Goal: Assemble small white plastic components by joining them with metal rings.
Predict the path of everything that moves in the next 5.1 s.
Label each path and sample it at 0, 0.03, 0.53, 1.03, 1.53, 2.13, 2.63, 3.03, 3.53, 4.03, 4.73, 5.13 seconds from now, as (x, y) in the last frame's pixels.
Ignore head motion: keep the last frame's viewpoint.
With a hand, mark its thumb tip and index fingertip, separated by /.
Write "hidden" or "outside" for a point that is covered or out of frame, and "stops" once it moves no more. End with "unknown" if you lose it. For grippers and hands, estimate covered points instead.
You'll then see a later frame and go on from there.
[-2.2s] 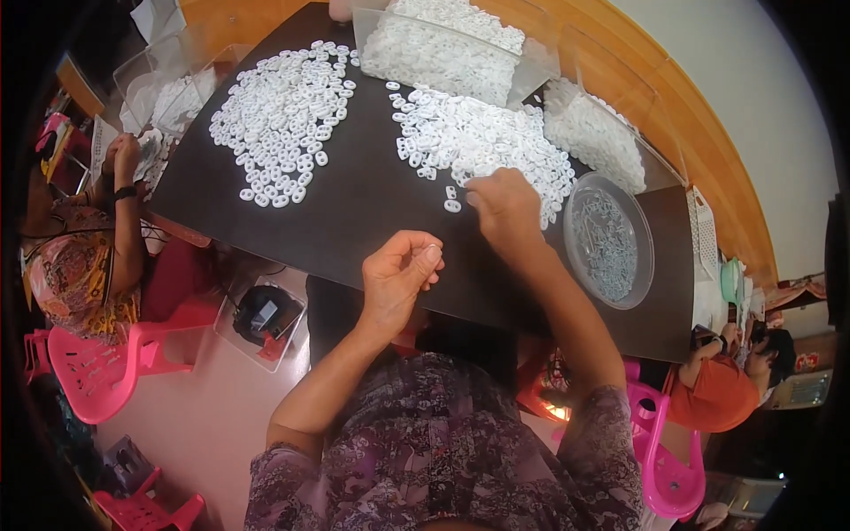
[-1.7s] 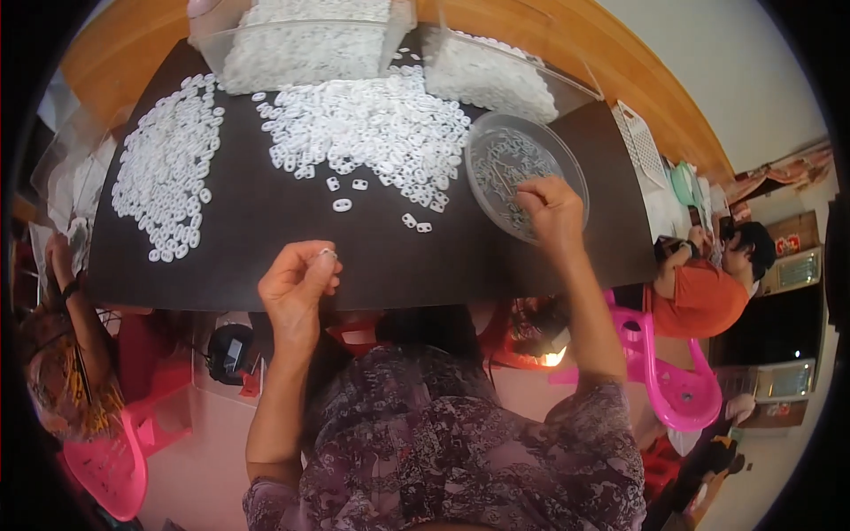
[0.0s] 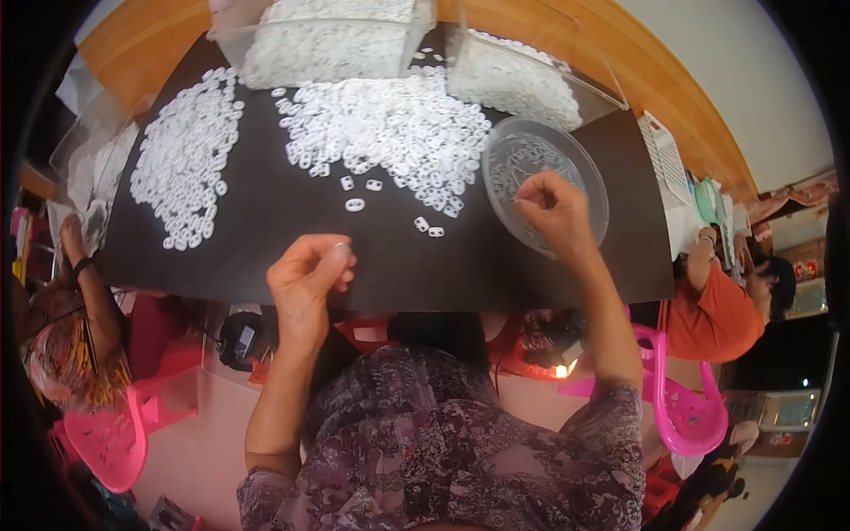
small white plastic two-hole insert: (341, 247) (346, 246) (348, 248) (345, 256) (343, 258) (328, 250) (322, 244) (316, 242) (301, 240) (322, 251) (324, 253) (321, 262)
white oval plastic two-hole shell: (355, 204) (355, 204) (355, 204) (355, 204) (355, 204) (355, 204) (362, 203) (358, 224) (338, 245) (340, 241) (345, 236) (337, 243)
small metal spring: hidden hidden (360, 247) (355, 253) (349, 256) (338, 247) (332, 240) (325, 237) (310, 232) (328, 247) (330, 245) (325, 256)
left hand: (343, 246)/(346, 242) (346, 246)/(350, 241) (349, 251)/(354, 239) (346, 256)/(352, 248) (343, 259)/(342, 252) (328, 249)/(335, 243) (321, 244)/(328, 235) (316, 242)/(323, 235) (303, 243)/(309, 232) (319, 250)/(327, 244) (320, 255)/(326, 243) (320, 261)/(325, 251)
right hand: (523, 206)/(525, 199) (514, 207)/(516, 199) (370, 252)/(366, 240) (364, 255)/(364, 241) (357, 258)/(354, 246) (365, 215)/(365, 208) (369, 206)/(365, 198) (364, 228)/(366, 216) (344, 242)/(336, 230) (344, 236)/(337, 226) (352, 232)/(345, 221) (342, 238)/(338, 229)

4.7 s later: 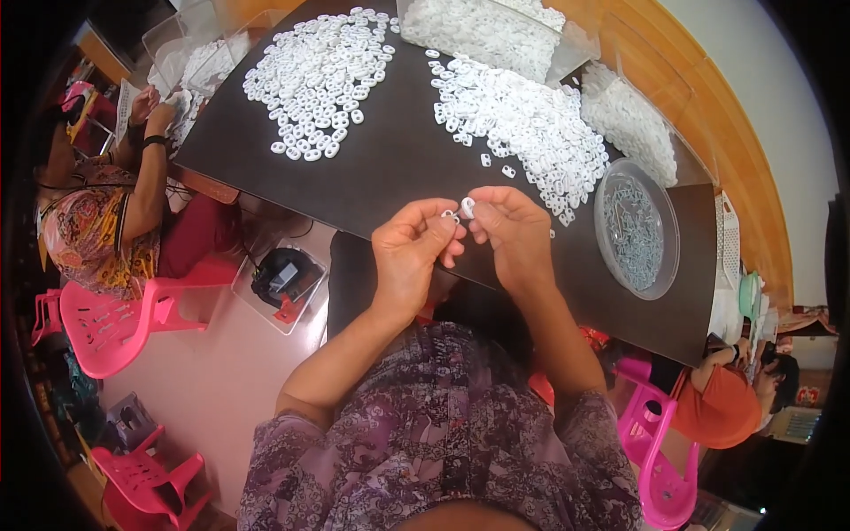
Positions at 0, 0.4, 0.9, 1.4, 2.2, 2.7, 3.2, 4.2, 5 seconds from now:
small white plastic two-hole insert: (450, 216) (444, 223) (439, 219) (446, 223) (446, 221) (455, 229) (457, 232) (462, 235) hidden
white oval plastic two-hole shell: (467, 208) (459, 212) (449, 215) (453, 217) (452, 218) (459, 225) (459, 228) (463, 232) (690, 136)
left hand: (448, 216)/(453, 208) (445, 222)/(449, 214) (443, 222)/(446, 208) (448, 228)/(451, 205) (447, 223)/(451, 204) (449, 228)/(456, 208) (451, 233)/(456, 213) (454, 231)/(456, 226) (468, 164)/(469, 161)
right hand: (478, 207)/(473, 195) (469, 209)/(465, 200) (463, 215)/(457, 207) (466, 219)/(458, 209) (457, 236)/(456, 209) (459, 238)/(467, 215) (456, 241)/(468, 218) (459, 239)/(469, 224) (687, 143)/(692, 135)

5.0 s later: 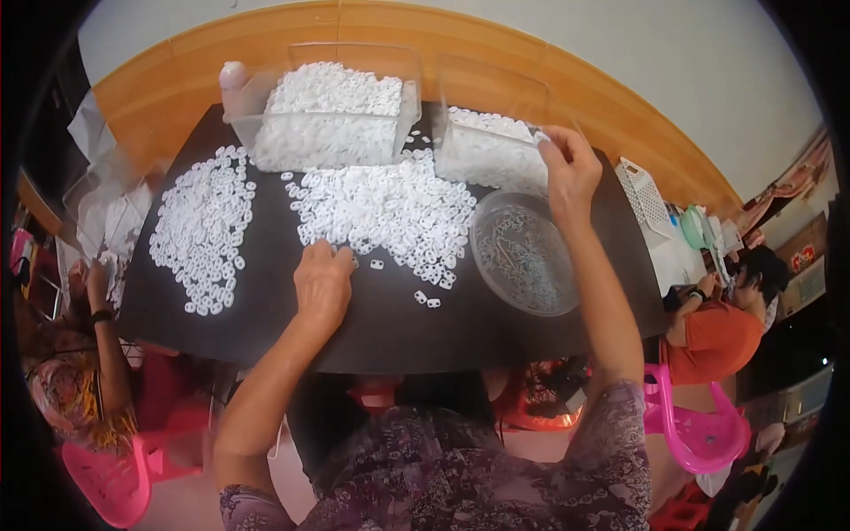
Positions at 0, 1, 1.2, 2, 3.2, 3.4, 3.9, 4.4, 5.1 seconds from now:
small white plastic two-hole insert: (353, 263) (363, 315) (366, 322) hidden (365, 313) (359, 298) (353, 299) (348, 301) (346, 323)
bunch of small metal springs: hidden hidden hidden hidden (417, 257) (379, 268) (377, 271) stops
left hand: (346, 264)/(345, 261) (366, 318)/(360, 300) (368, 323)/(365, 312) unknown
right hand: (540, 146)/(543, 135) (505, 260)/(502, 253) (502, 265)/(501, 261) (492, 260)/(492, 250) (433, 252)/(433, 248) (399, 268)/(394, 255) (405, 272)/(405, 266) (396, 279)/(400, 278) (364, 325)/(364, 314)

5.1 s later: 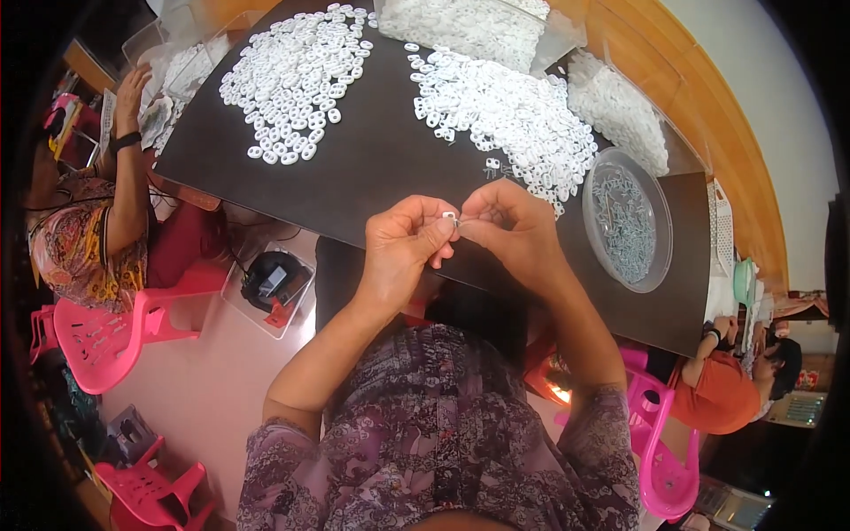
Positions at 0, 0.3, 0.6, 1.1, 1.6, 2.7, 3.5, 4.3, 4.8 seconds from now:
small white plastic two-hole insert: (449, 218) (449, 220) (446, 220) (438, 211) (437, 212) (442, 206) (438, 197) (428, 183) (434, 203)
small metal spring: (457, 223) (457, 222) (453, 218) (446, 211) (446, 214) (453, 207) (450, 196) (436, 185) (443, 204)
white oval plastic two-hole shell: hidden hidden hidden hidden hidden hidden (484, 150) (442, 186) (451, 202)
left hand: (451, 219)/(456, 216) (453, 223)/(455, 219) (450, 223)/(452, 218) (439, 213)/(445, 207) (439, 213)/(444, 209) (442, 207)/(446, 204) (439, 198)/(443, 195) (425, 185)/(433, 183) (433, 200)/(438, 199)
right hand: (465, 227)/(469, 214) (462, 228)/(467, 213) (458, 221)/(461, 207) (454, 214)/(451, 206) (466, 210)/(465, 205) (505, 145)/(503, 131) (498, 147)/(491, 146) (452, 192)/(441, 192) (451, 203)/(446, 197)

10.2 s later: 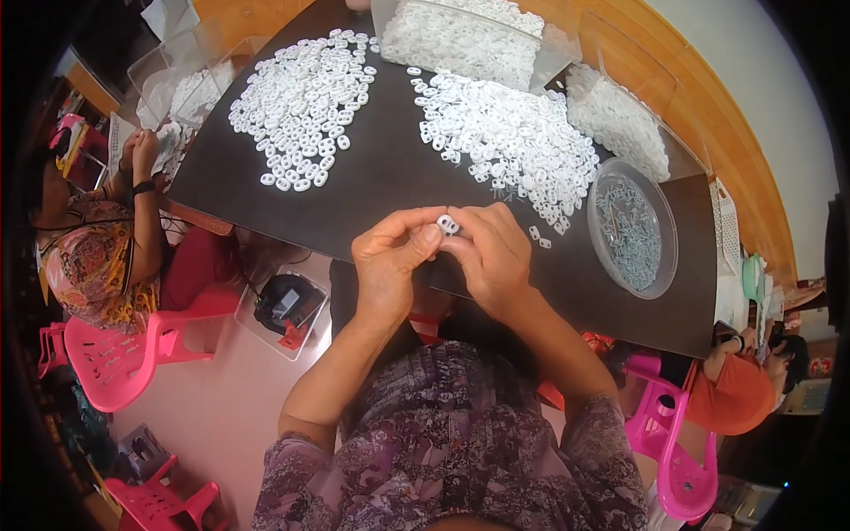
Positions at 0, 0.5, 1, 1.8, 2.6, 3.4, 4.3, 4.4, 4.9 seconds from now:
white oval plastic two-hole shell: (449, 224) (442, 226) (440, 227) (432, 233) (607, 145) hidden hidden hidden hidden
small white plastic two-hole insert: (534, 232) (534, 232) (534, 232) (534, 232) (534, 232) hidden (479, 239) (474, 236) (444, 224)
left hand: (440, 229)/(441, 213) (433, 228)/(436, 210) (425, 228)/(433, 215) (416, 232)/(426, 224) (452, 228)/(458, 211) (514, 239)/(511, 236) (473, 230)/(478, 235) (474, 233)/(477, 235) (441, 217)/(447, 219)
right hand: (449, 236)/(455, 211) (442, 240)/(449, 213) (438, 241)/(446, 214) (439, 238)/(440, 217) (615, 155)/(619, 147) (632, 131)/(628, 121) (486, 241)/(487, 231) (485, 237)/(487, 226) (470, 169)/(467, 171)

